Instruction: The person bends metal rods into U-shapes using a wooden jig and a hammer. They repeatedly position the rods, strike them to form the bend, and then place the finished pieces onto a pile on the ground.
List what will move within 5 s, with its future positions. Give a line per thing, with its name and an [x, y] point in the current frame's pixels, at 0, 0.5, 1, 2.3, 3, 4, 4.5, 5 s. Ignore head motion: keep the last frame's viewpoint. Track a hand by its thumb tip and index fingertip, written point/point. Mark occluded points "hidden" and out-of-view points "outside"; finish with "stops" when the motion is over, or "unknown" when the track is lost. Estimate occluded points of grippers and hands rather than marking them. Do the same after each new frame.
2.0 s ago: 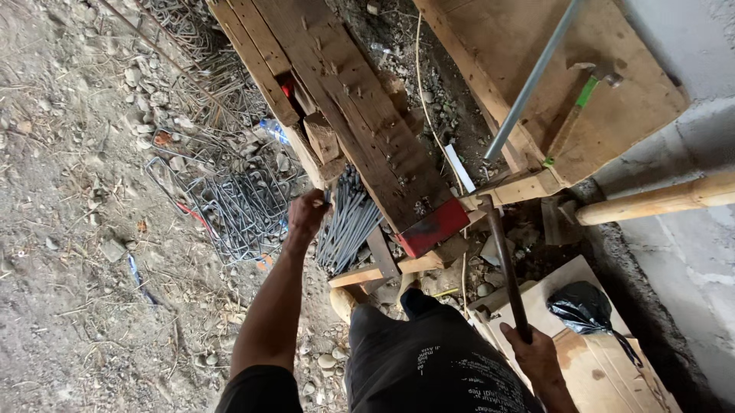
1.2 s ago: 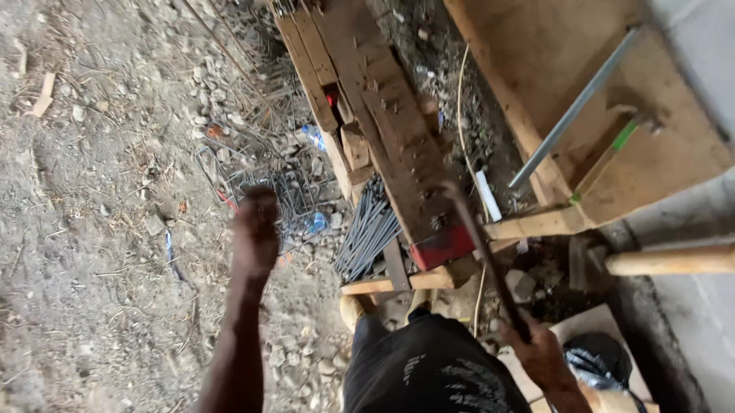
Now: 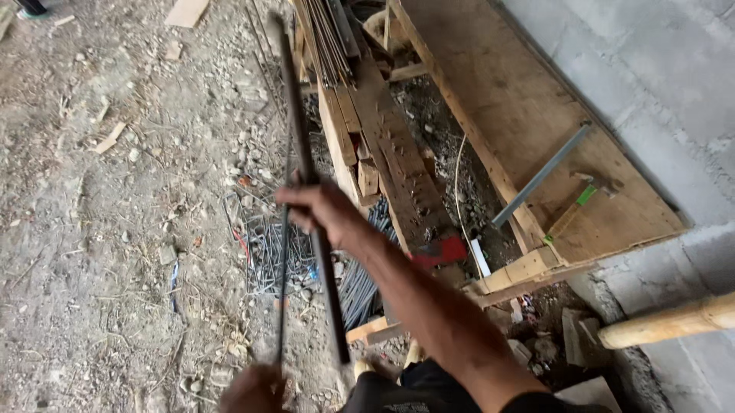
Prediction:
rusty metal bending lever: [312, 195] [403, 182] [424, 155] [542, 288] [557, 302] [552, 229] [548, 231] [543, 260]
thin grey steel rod: [285, 229] [397, 214] [402, 174] [410, 172] [406, 165] stops
left hand: [291, 374]/[285, 378] [426, 354]/[420, 330] [444, 270]/[448, 271] [445, 282]/[438, 284] [447, 270]/[432, 260] [438, 260]/[432, 261] [438, 261]/[432, 262] [443, 265]/[433, 264]
right hand: [277, 199]/[295, 195] [385, 193]/[393, 183] [410, 159]/[416, 146] [534, 312]/[539, 312] [560, 330]/[556, 325] [538, 241]/[552, 238] [535, 240]/[554, 238] [538, 265]/[541, 264]

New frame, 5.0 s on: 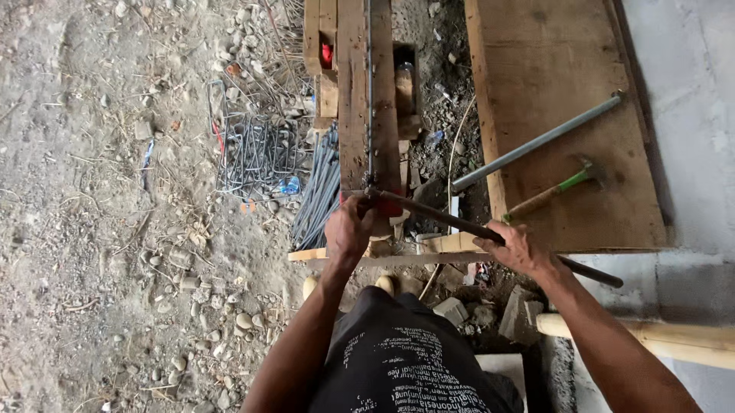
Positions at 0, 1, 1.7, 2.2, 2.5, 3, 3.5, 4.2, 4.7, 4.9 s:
rusty metal bending lever: [491, 235] [505, 243] [500, 257] [482, 293] [487, 298] [478, 303] [420, 329] [355, 338] [304, 326] [287, 327]
left hand: [374, 212]/[367, 209] [385, 226]/[393, 227] [461, 222]/[462, 230] [454, 244]/[449, 253] [461, 250]/[461, 258] [458, 251]/[443, 259] [424, 267]/[399, 273] [383, 282]/[364, 277] [346, 279]/[332, 271] [337, 280]/[325, 282]
right hand: [484, 239]/[489, 239] [525, 258]/[538, 268] [522, 277]/[549, 295] [495, 317]/[524, 327] [499, 323]/[523, 342] [490, 332]/[512, 344] [422, 361]/[434, 393] [348, 369]/[348, 395] [285, 352]/[284, 376] [271, 348]/[259, 374]

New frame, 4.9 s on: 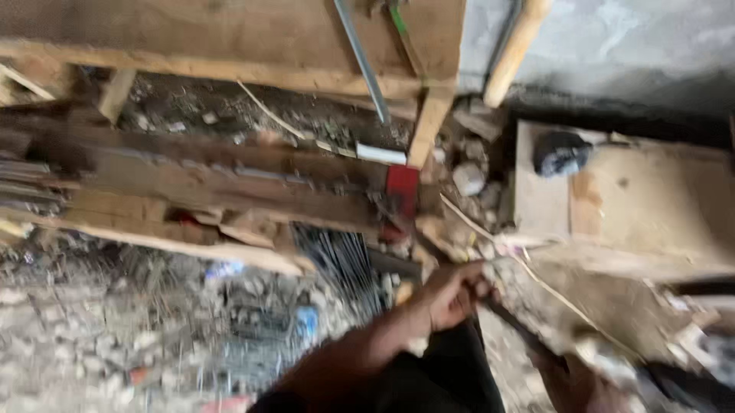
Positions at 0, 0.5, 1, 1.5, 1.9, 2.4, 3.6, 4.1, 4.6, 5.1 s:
rusty metal bending lever: [523, 330] [509, 279] [522, 185] [473, 133] [429, 134] [518, 121] [458, 177] [422, 49] [433, 80] [431, 80]
thin grey steel rod: [247, 172] [247, 172] [242, 170] [223, 141] [324, 151] [362, 167] [315, 260] [348, 231] [378, 204] [412, 205]
left hand: [483, 261]/[487, 274] [478, 259]/[475, 258] [382, 221]/[376, 217] [350, 174]/[369, 189] [519, 178]/[520, 181] [397, 209]/[319, 176] [466, 372]/[479, 376] [482, 279]/[495, 275] [493, 226]/[509, 222] [498, 220]/[515, 209]
right hand: [535, 357]/[560, 377] [525, 305]/[540, 315] [531, 212]/[541, 231] [503, 157]/[521, 166] [453, 139]/[430, 164] [592, 178]/[569, 181] [499, 178]/[486, 195] [455, 57]/[450, 69] [458, 84]/[453, 89] [452, 84]/[451, 89]

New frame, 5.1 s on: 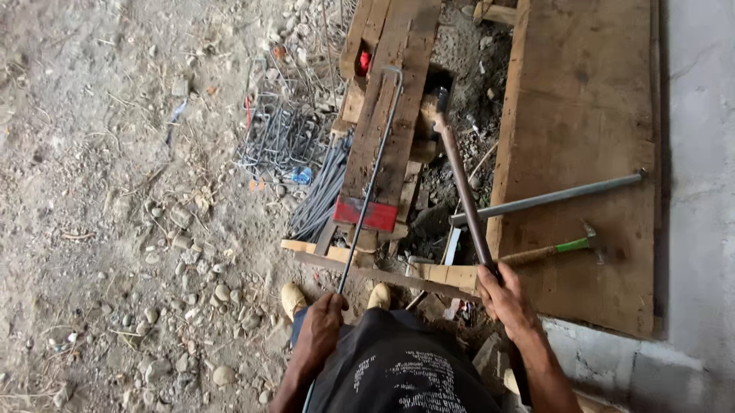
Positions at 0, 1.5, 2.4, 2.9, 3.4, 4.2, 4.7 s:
rusty metal bending lever: [483, 252] [475, 251] [473, 207] [503, 258] [505, 259] [496, 271] [485, 286]
left hand: [338, 294]/[348, 314] [349, 295]/[351, 311] [342, 297]/[352, 313] [343, 297]/[349, 315] [344, 297]/[351, 312] [345, 297]/[353, 313] [336, 317]/[341, 339]
right hand: [478, 271]/[478, 274] [470, 267]/[474, 275] [469, 214]/[480, 224] [515, 269]/[512, 276] [504, 265]/[505, 261] [499, 284]/[499, 280] [483, 295]/[488, 293]

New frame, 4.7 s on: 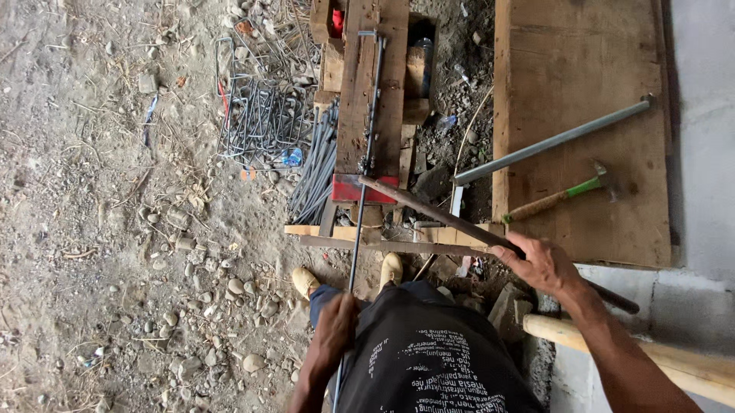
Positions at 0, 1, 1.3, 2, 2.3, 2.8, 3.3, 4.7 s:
rusty metal bending lever: [496, 241] [482, 267] [457, 292] [404, 317] [415, 312] [406, 317] [396, 321] [323, 316]
thin grey steel rod: [362, 206] [360, 201] [352, 201] [337, 194] [339, 194] [342, 196] [340, 194] [344, 179]
left hand: [350, 295]/[358, 316] [308, 326]/[309, 343] [274, 308]/[269, 325] [220, 263]/[206, 278] [210, 269]/[197, 289] [197, 277]/[188, 296] [186, 267]/[175, 285] [173, 163]/[155, 178]
right hand: [496, 250]/[500, 247] [478, 273]/[494, 292] [452, 298]/[462, 314] [394, 320]/[399, 348] [405, 314]/[411, 336] [393, 317]/[406, 340] [383, 317]/[398, 339] [311, 308]/[308, 335]

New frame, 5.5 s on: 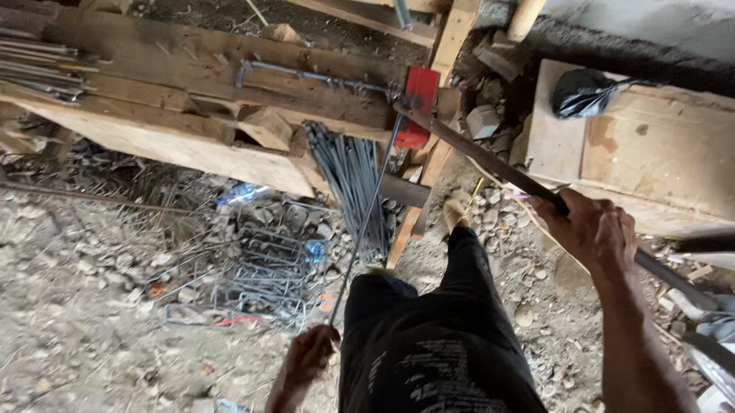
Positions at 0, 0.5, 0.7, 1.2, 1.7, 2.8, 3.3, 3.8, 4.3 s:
rusty metal bending lever: [554, 202] [564, 169] [569, 139] [567, 110] [608, 52] [517, 97] [498, 28] [413, 2] outside
thin grey steel rod: [388, 151] [393, 150] [392, 153] [393, 152] [379, 155] outside outside outside outside
left hand: [327, 331]/[338, 344] [340, 340]/[356, 355] [341, 341]/[358, 355] [345, 345]/[361, 357] [324, 409]/[333, 398] unknown
right hand: [533, 201]/[555, 202] [552, 173]/[571, 183] [560, 145]/[579, 157] [563, 115]/[586, 126] [611, 69]/[614, 103] [533, 107]/[547, 121] [519, 34]/[532, 51] outside/[439, 12] outside

